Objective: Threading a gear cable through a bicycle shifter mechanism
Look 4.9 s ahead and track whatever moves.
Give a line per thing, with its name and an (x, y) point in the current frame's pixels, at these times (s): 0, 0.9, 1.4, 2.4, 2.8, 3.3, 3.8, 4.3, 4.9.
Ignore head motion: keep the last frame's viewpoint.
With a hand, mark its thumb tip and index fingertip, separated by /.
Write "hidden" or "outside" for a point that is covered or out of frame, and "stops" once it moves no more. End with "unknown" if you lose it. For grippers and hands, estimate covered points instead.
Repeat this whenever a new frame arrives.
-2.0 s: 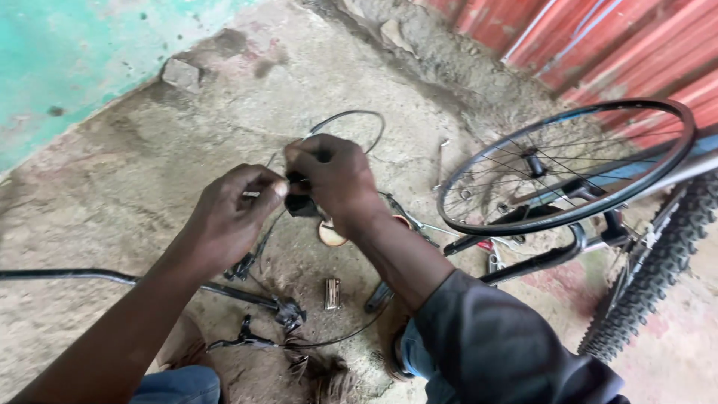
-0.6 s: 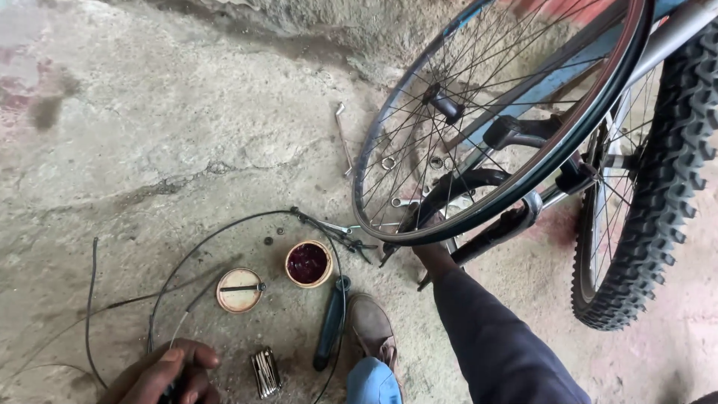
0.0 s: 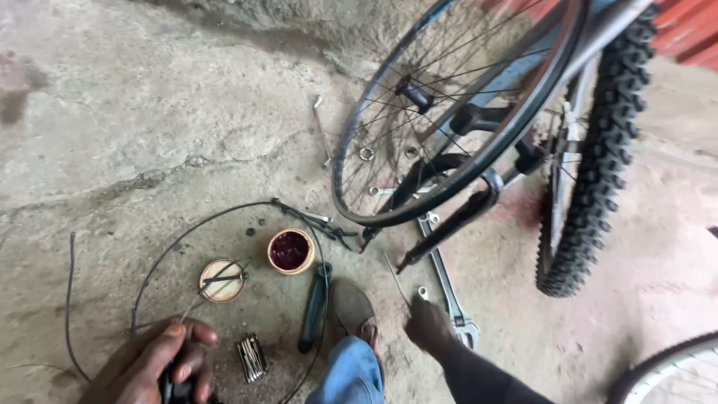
black gear shifter: (176, 382) outside outside outside outside outside outside outside outside
gear cable with black housing: (68, 309) outside outside hidden hidden outside outside outside outside
thin metal wire tool: (397, 281) hidden hidden outside outside outside outside outside outside
left hand: (182, 326)/(213, 340) outside outside unknown

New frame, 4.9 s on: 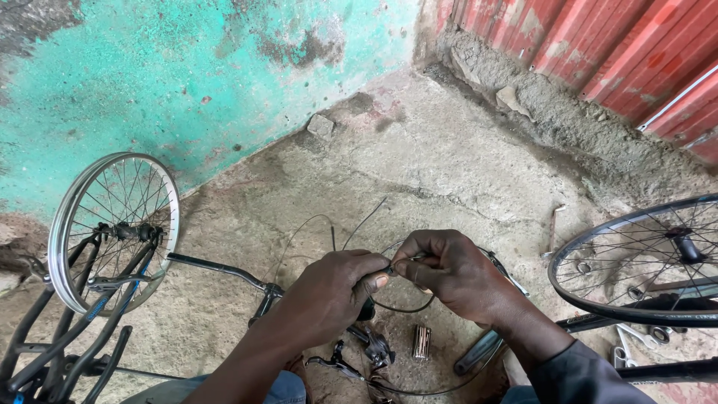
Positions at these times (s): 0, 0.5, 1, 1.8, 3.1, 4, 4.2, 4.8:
black gear shifter: (366, 307) (364, 308) (367, 308) (373, 309) (368, 307) (365, 300) (360, 294) (361, 306)
gear cable with black housing: (333, 238) (344, 238) (360, 243) (344, 236) (317, 244) (321, 235) (305, 233) (316, 238)
thin metal wire tool: (404, 260) (403, 267) (404, 272) (409, 262) (401, 245) (396, 248) (395, 248) (400, 260)
left hand: (390, 277)/(389, 281) (369, 286)/(378, 291) (370, 311)/(385, 283) (397, 278)/(377, 293) (386, 254)/(405, 272) (388, 259)/(387, 274) (387, 254)/(391, 278) (393, 275)/(380, 302)
right hand: (399, 270)/(395, 275) (396, 273)/(392, 277) (402, 274)/(395, 279) (407, 267)/(401, 272) (413, 245)/(413, 252) (403, 247)/(403, 255) (399, 252)/(399, 252) (400, 262)/(396, 267)

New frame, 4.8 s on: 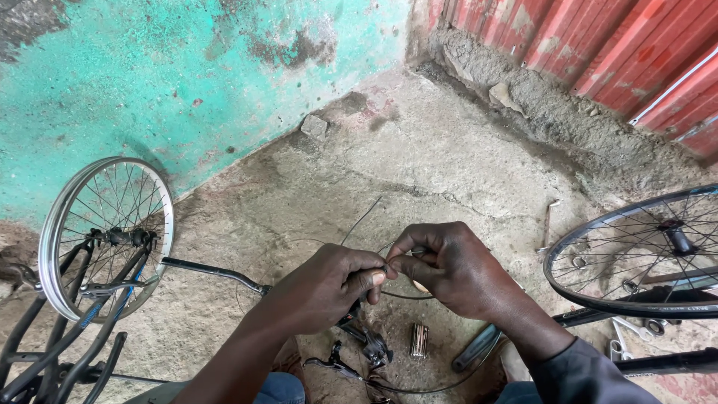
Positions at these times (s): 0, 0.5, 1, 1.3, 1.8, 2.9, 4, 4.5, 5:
black gear shifter: (355, 307) (356, 310) (357, 313) (358, 315) (358, 314) (366, 295) (367, 270) (366, 273) (371, 284)
gear cable with black housing: (309, 240) (367, 248) (382, 242) (373, 244) hidden (335, 235) (310, 234) (344, 236) (378, 279)
thin metal wire tool: (393, 260) (395, 265) (398, 270) (400, 273) (399, 264) (397, 251) (400, 257) (402, 286) (403, 260)
left hand: (386, 276)/(374, 303) (385, 295)/(375, 315) (386, 305)/(375, 321) (397, 290)/(396, 310) (393, 268)/(395, 286) (385, 268)/(388, 296) (387, 266)/(398, 288) (391, 276)/(392, 291) (388, 280)/(393, 301)
right hand: (393, 262)/(389, 267) (392, 280)/(389, 283) (383, 283)/(392, 297) (402, 277)/(397, 275) (406, 256)/(401, 262) (406, 258)/(409, 265) (406, 255)/(408, 268) (398, 272)/(395, 282) (403, 271)/(405, 280)

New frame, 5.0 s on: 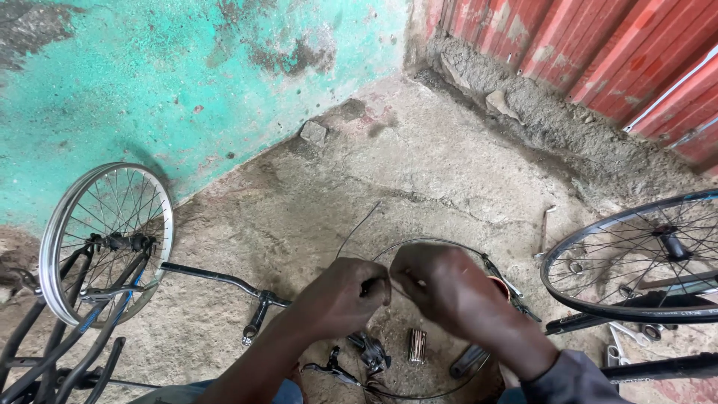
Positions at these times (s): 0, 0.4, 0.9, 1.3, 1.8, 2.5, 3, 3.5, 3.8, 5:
black gear shifter: (367, 288) (369, 262) (372, 262) (370, 266) (370, 266) (321, 258) (321, 263) stops
gear cable with black housing: (374, 284) (405, 322) (339, 228) (357, 218) (351, 220) (361, 228) (372, 229) stops
thin metal wire tool: (398, 265) (399, 247) (402, 253) (408, 255) (406, 255) (405, 264) (408, 265) (402, 255) (401, 255) (406, 261)
left hand: (384, 284)/(389, 305) (391, 265)/(389, 256) (391, 267)/(385, 247) (393, 268)/(381, 255) (391, 268)/(381, 252) (394, 268)/(390, 262) (386, 272)/(384, 238) (384, 261)/(389, 242) (379, 262)/(388, 243) (385, 271)/(384, 257)
right hand: (399, 276)/(401, 285) (406, 248)/(410, 256) (399, 259)/(396, 260) (399, 261)/(394, 262) (397, 260)/(395, 263) (399, 269)/(400, 276) (411, 269)/(404, 276) (397, 259)/(398, 262) (398, 258)/(397, 262) (400, 261)/(398, 273)

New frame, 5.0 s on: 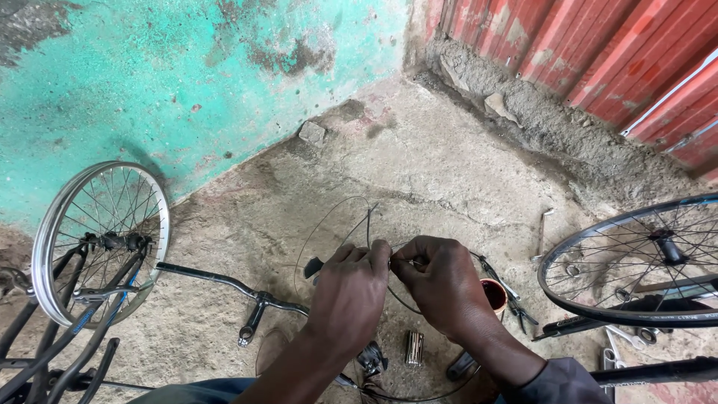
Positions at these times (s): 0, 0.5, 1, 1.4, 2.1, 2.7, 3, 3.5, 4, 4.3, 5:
black gear shifter: (315, 267) (313, 267) (313, 270) (312, 270) (371, 266) (359, 277) (347, 253) (349, 233) (345, 222) (344, 222) (345, 216)
gear cable with black housing: (368, 227) (360, 226) (362, 224) (366, 210) (416, 286) (384, 189) (298, 181) (340, 160) (311, 160) (337, 305) (316, 171)
thin metal wire tool: (404, 261) (399, 257) hidden hidden (397, 247) hidden hidden hidden hidden hidden hidden
left hand: (383, 271)/(382, 257) (386, 264)/(378, 247) (377, 263)/(377, 250) (375, 266)/(376, 250) (394, 268)/(392, 259) (351, 221)/(363, 220) (310, 206)/(318, 208) (318, 184)/(342, 193) (310, 174)/(327, 182) (325, 175)/(333, 182) (315, 176)/(330, 179)
right hand: (398, 262)/(396, 273) (389, 254)/(395, 271) (386, 251)/(386, 263) (385, 250)/(381, 265) (405, 249)/(407, 252) (375, 254)/(367, 258) (341, 292)/(348, 242) (341, 274)/(373, 208) (359, 260)/(370, 209) (369, 266)/(375, 218) (359, 273)/(376, 208)

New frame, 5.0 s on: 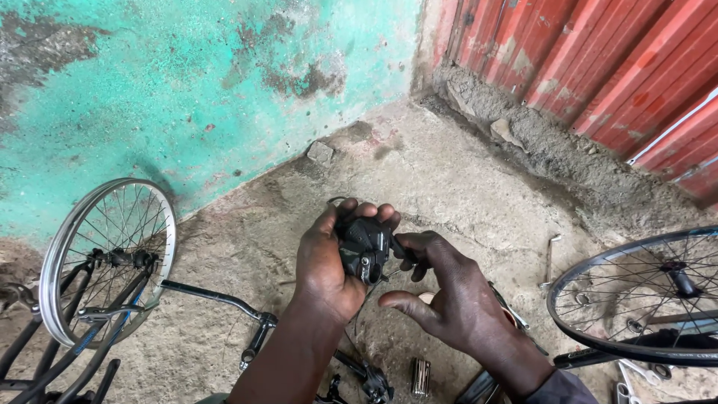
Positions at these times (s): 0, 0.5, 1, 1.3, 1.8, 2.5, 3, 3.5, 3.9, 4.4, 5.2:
black gear shifter: (366, 247) (401, 233) (406, 228) (405, 229) (407, 233) (399, 233) (410, 246) (405, 261) (400, 259) (398, 260) (372, 277)
gear cable with black housing: (337, 200) (334, 170) (343, 183) (366, 183) (360, 176) (371, 182) (337, 196) (390, 173) (363, 171) (369, 173) (296, 170)
left hand: (335, 204)/(351, 209) (381, 213)/(379, 199) (398, 223)/(395, 206) (391, 220)/(405, 210) (393, 219)/(405, 212) (383, 214)/(402, 218) (388, 223)/(404, 207) (383, 218)/(409, 221) (375, 215)/(406, 222) (372, 212)/(404, 219) (318, 189)/(348, 198)
right hand: (381, 307)/(398, 240) (399, 262)/(392, 243) (397, 268)/(396, 233) (405, 263)/(401, 236) (402, 271)/(394, 237) (399, 270)/(394, 259) (394, 274)/(404, 236) (380, 295)/(384, 234) (380, 292)/(382, 249) (382, 291)/(377, 236) (367, 306)/(359, 285)

